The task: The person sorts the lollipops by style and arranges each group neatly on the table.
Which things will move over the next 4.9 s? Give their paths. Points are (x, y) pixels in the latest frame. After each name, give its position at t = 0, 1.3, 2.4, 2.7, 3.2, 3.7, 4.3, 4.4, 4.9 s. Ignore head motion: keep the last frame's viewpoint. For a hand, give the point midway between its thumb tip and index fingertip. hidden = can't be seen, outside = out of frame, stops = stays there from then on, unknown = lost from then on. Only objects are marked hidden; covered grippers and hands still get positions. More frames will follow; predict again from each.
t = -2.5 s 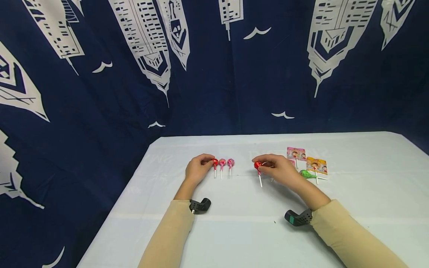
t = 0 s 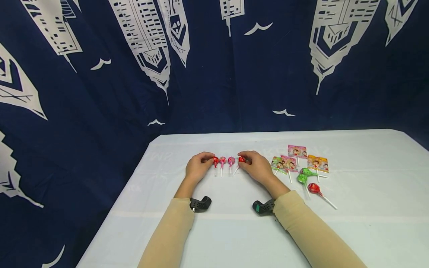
right hand: (243, 159) (245, 159) (244, 148) (257, 153) (283, 158) (301, 166) (306, 171) (306, 171) (304, 175)

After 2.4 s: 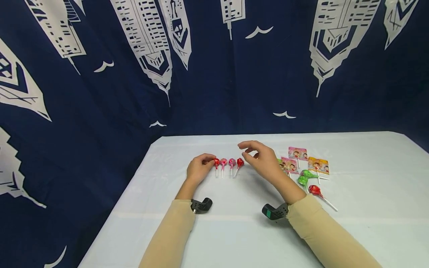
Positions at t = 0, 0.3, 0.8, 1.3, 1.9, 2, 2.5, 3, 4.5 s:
right hand: (245, 150) (258, 155) (283, 159) (302, 167) (307, 172) (306, 173) (304, 177) (301, 181) (303, 181)

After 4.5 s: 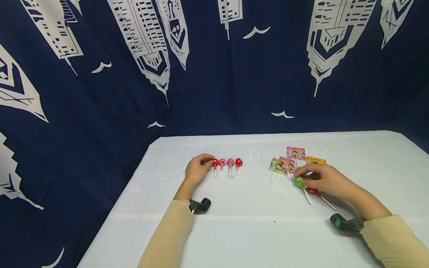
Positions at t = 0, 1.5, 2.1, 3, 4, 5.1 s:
green round lollipop: (300, 184) (291, 169) (268, 164) (251, 166) (248, 165) (247, 165)
right hand: (301, 180) (294, 166) (271, 161) (254, 163) (251, 162) (250, 161)

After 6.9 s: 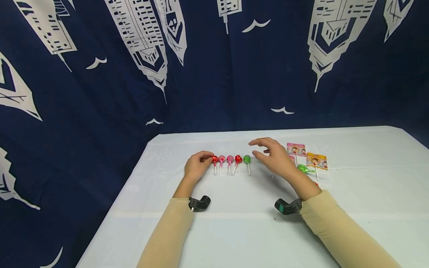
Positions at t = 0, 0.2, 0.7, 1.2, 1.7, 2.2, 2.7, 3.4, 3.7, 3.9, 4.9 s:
green round lollipop: (304, 170) (304, 170) (304, 170) (304, 170) (304, 170) (303, 170) (303, 171) (301, 170) (301, 167) (301, 165) (288, 159)
right hand: (256, 148) (266, 150) (282, 155) (295, 159) (303, 163) (302, 167) (303, 170) (302, 168) (302, 165) (302, 163) (291, 156)

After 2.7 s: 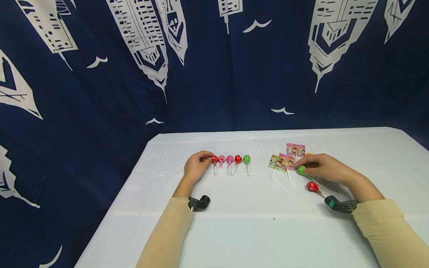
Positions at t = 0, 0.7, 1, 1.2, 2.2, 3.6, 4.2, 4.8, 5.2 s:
green round lollipop: (303, 171) (301, 171) (301, 167) (301, 165) (288, 160) (256, 161) stops
right hand: (303, 170) (301, 169) (302, 165) (302, 163) (291, 156) (259, 158) (257, 157) (256, 158) (259, 155)

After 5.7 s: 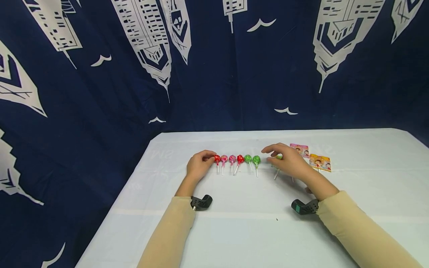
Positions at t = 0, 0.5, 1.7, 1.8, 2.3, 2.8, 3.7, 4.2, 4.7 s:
red round lollipop: (309, 191) (309, 191) (309, 191) (309, 191) (316, 189) (315, 189) (314, 187) (309, 177) (301, 164)
right hand: (270, 156) (283, 161) (309, 180) (310, 181) (315, 186) (317, 188) (316, 185) (311, 175) (303, 161)

